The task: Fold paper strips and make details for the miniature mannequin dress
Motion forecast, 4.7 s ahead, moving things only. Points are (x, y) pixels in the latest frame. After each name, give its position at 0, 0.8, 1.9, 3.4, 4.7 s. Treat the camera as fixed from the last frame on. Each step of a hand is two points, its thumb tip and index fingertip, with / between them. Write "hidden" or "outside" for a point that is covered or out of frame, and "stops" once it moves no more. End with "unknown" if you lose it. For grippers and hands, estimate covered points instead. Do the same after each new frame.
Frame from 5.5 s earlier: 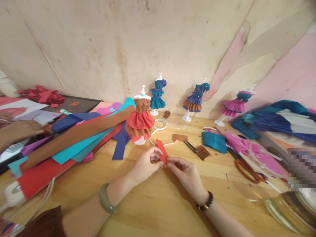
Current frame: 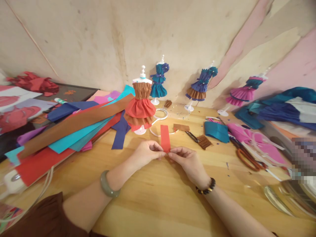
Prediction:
left hand: (167, 154)/(162, 153) (166, 154)/(167, 149) (165, 152)/(167, 152) (166, 153)/(162, 153) (166, 153)/(158, 148)

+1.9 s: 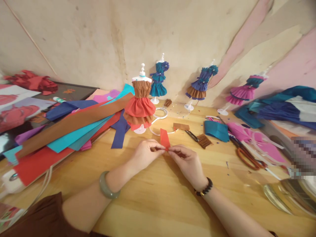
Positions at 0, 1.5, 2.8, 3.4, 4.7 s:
left hand: (165, 151)/(167, 151) (166, 152)/(162, 153) (166, 152)/(158, 147) (164, 151)/(159, 148) (166, 152)/(161, 150)

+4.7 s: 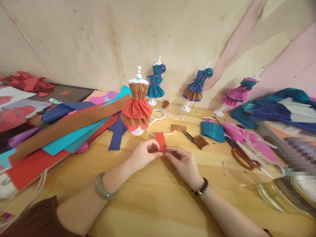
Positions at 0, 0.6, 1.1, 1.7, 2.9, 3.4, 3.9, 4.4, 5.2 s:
left hand: (163, 154)/(158, 151) (160, 152)/(162, 152) (161, 154)/(163, 152) (161, 152)/(162, 151) (159, 152)/(161, 153) (161, 153)/(161, 152) (162, 152)/(161, 151) (162, 152)/(160, 151) (162, 152)/(163, 145)

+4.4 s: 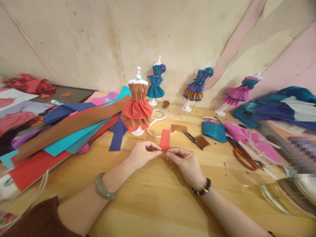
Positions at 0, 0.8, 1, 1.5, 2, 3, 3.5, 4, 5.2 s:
small red paper strip: (165, 140) (164, 141) (164, 141) (164, 141) (164, 142) (163, 146) (162, 145) (162, 146) (163, 142)
left hand: (163, 153)/(161, 151) (162, 152)/(163, 145) (162, 153)/(164, 140) (161, 152)/(163, 138) (161, 150)/(163, 145) (160, 151)/(163, 152) (161, 153)/(165, 154) (161, 153)/(162, 154) (163, 153)/(161, 153)

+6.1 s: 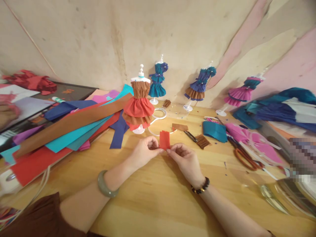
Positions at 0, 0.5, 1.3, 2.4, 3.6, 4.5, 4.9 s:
left hand: (164, 150)/(156, 149) (163, 150)/(155, 146) (165, 150)/(159, 140) (163, 151)/(158, 140) (162, 151)/(164, 148) (163, 151)/(162, 151) (164, 151)/(162, 151)
right hand: (167, 150)/(171, 152) (166, 151)/(170, 151) (165, 152)/(168, 152) stops

